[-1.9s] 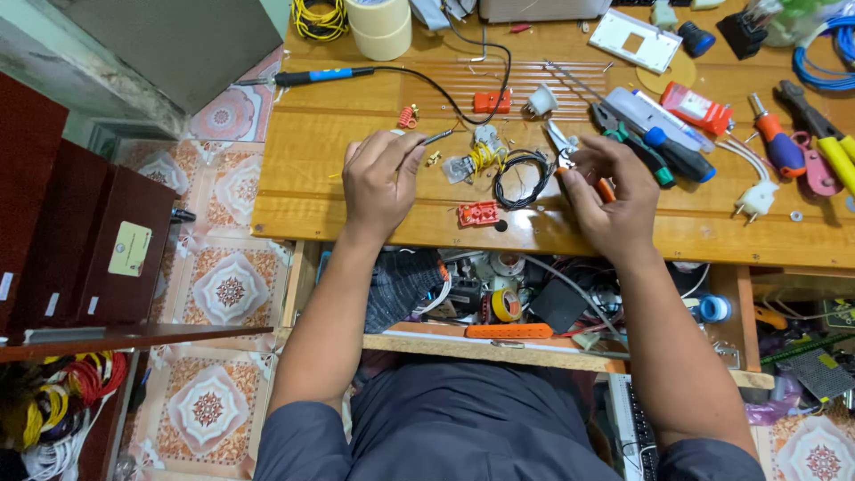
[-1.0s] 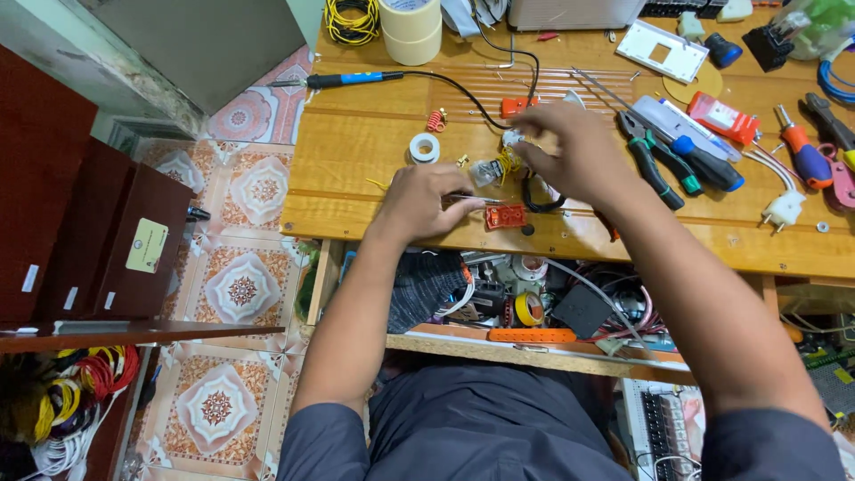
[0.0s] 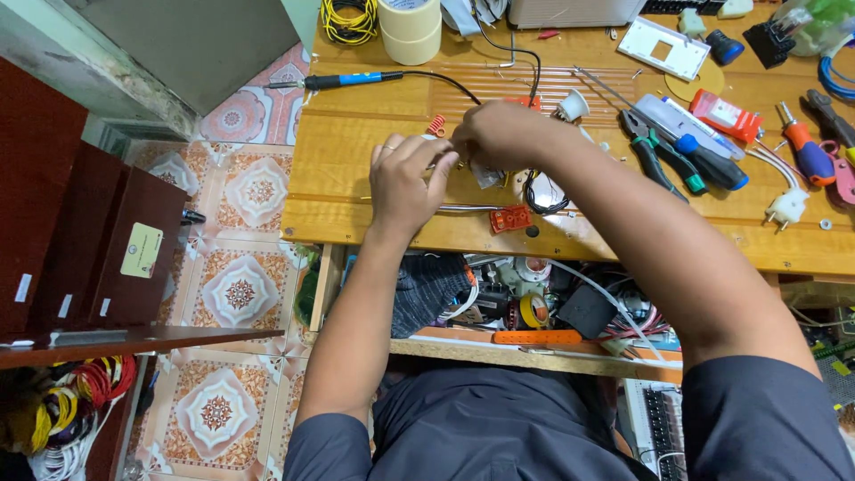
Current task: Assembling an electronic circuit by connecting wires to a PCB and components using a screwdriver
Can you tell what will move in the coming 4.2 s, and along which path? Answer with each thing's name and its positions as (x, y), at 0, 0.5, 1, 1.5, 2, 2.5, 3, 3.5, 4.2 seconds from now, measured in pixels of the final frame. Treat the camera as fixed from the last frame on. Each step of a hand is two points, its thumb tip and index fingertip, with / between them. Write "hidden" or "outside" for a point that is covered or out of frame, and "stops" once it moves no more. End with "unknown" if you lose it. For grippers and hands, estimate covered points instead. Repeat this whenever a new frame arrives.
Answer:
short black wire: (442, 156) (446, 160) (463, 173) (482, 187) (504, 197) (512, 205) stops
small brass plug pin: (460, 141) (463, 151) (490, 139) (594, 184) (548, 198) (547, 200) (543, 201) (539, 200) (535, 201)
left hand: (455, 158)/(451, 150) (459, 162)/(453, 153) (495, 206)/(490, 183) (501, 189)/(507, 176) (525, 197)/(528, 185) (527, 204)/(533, 196) stops
right hand: (471, 162)/(470, 157) (472, 161)/(470, 142) (503, 143)/(485, 118) (605, 181)/(591, 174) (560, 197)/(549, 184) (556, 204)/(553, 187) (555, 205)/(551, 190) (548, 203)/(545, 188) (544, 201)/(540, 189)

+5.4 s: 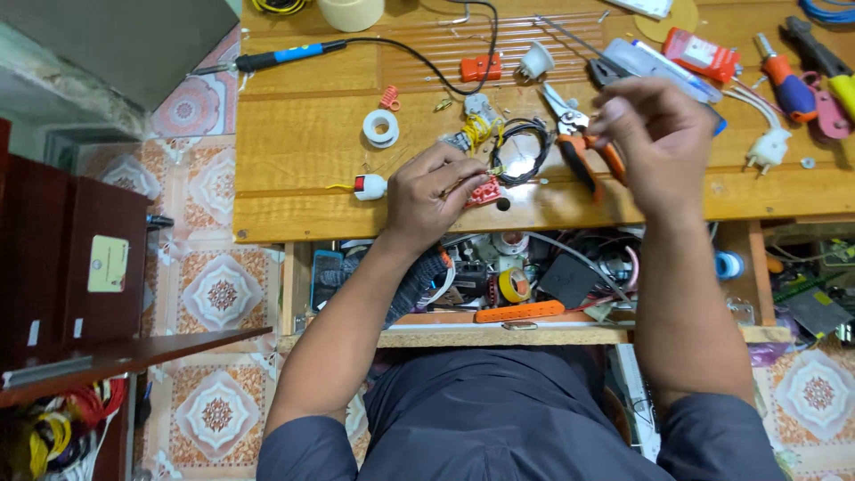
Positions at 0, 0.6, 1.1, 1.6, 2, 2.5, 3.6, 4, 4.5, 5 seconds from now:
blue and black long screwdriver: (641, 77) (641, 77) (641, 77) (672, 103) (710, 84) (712, 88) (691, 156) (675, 160) (662, 176) (695, 219)
right hand: (607, 103)/(609, 95) (637, 115)/(649, 101) (697, 86)/(709, 69) (675, 122)/(683, 97) (726, 87)/(722, 75) (729, 89)/(726, 68) (766, 116)/(783, 120) (746, 134)/(767, 129) (734, 132)/(751, 134) (718, 168)/(758, 93)

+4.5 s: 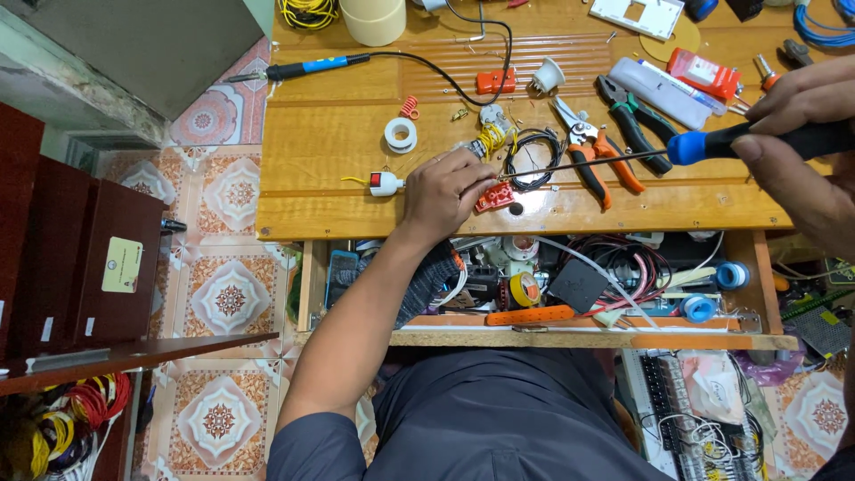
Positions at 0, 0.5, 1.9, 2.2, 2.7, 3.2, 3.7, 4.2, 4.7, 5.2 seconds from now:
blue and black long screwdriver: (687, 148) (724, 145) (699, 125) (706, 125) (689, 119) (684, 128) (687, 124) (696, 122) (700, 124) (692, 131)
right hand: (744, 133)/(759, 136) (731, 160)/(766, 91) (714, 126)/(746, 34) (704, 132)/(744, 26) (700, 115)/(773, 34) (693, 130)/(750, 43) (685, 129)/(753, 42) (706, 125)/(754, 40) (703, 122)/(756, 56) (711, 114)/(751, 21)

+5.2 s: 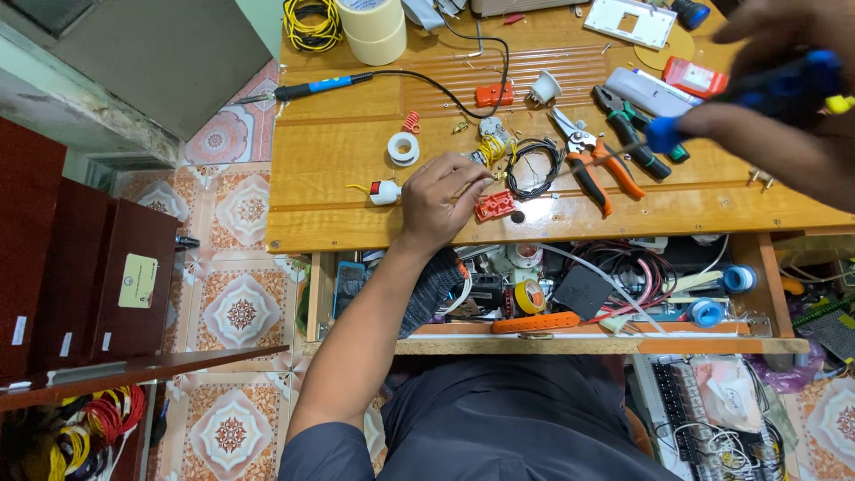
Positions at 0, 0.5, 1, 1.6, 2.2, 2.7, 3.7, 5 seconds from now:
blue and black long screwdriver: (664, 134) (770, 144) (750, 180) (716, 168) (699, 212) (697, 218) (691, 221) (687, 223)
short black wire: (470, 184) (475, 183) (483, 193) stops
small brass plug pin: (497, 176) (502, 184) (506, 190) (504, 183) (506, 194) stops
left hand: (490, 178)/(486, 173) (496, 185)/(489, 175) (504, 198)/(500, 181) (497, 190)/(494, 184) (494, 188)/(496, 185) stops
right hand: (700, 117)/(734, 27) (832, 69)/(843, 83) (813, 117)/(809, 104) (786, 147)/(781, 141) (756, 203)/(774, 202) (753, 212)/(776, 209) (743, 220)/(775, 217) (726, 227)/(768, 208)

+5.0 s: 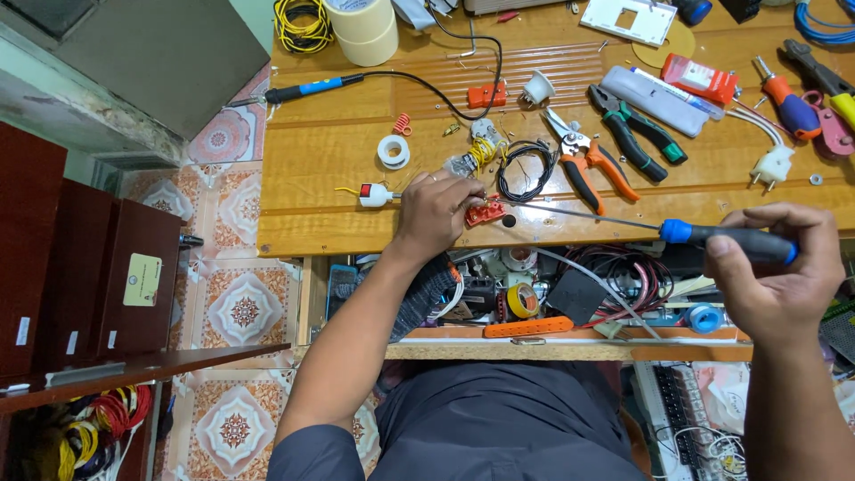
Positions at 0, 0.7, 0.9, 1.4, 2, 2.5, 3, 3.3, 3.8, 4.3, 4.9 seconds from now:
blue and black long screwdriver: (676, 231) (678, 230) (680, 226) (684, 222) (684, 232) (682, 233) (684, 226) (684, 222) (683, 212) (681, 214) (691, 215)
right hand: (716, 236)/(758, 216) (725, 231)/(762, 211) (730, 234)/(768, 206) (724, 229)/(770, 207) (724, 241)/(767, 221) (722, 242)/(779, 225) (733, 224)/(783, 210) (721, 233)/(787, 196) (725, 220)/(798, 173) (726, 217)/(787, 183) (744, 214)/(783, 196)

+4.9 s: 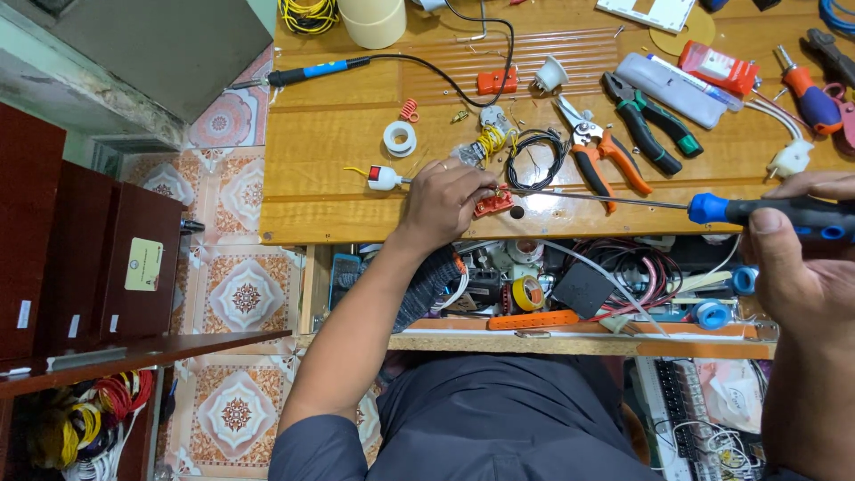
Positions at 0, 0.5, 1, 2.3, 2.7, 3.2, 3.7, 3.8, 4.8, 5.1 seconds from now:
blue and black long screwdriver: (708, 208) (704, 212) (702, 228) (701, 216) (698, 222) (697, 226) (677, 237) (705, 228) (749, 227) (689, 252)
left hand: (482, 188)/(495, 181) (485, 188)/(496, 181) (489, 187)/(496, 181) (488, 186)/(495, 182) (482, 186)/(496, 182) (484, 186)/(497, 181) (486, 187)/(497, 182) (486, 188)/(496, 182) (484, 187)/(491, 166) (534, 231)/(533, 200)
right hand: (765, 208)/(807, 190) (759, 213)/(809, 198) (751, 239)/(806, 231) (735, 229)/(800, 217) (733, 236)/(792, 224) (729, 241)/(797, 224) (735, 221)/(756, 219) (776, 216)/(784, 214) (833, 216)/(829, 228) (759, 244)/(760, 249)

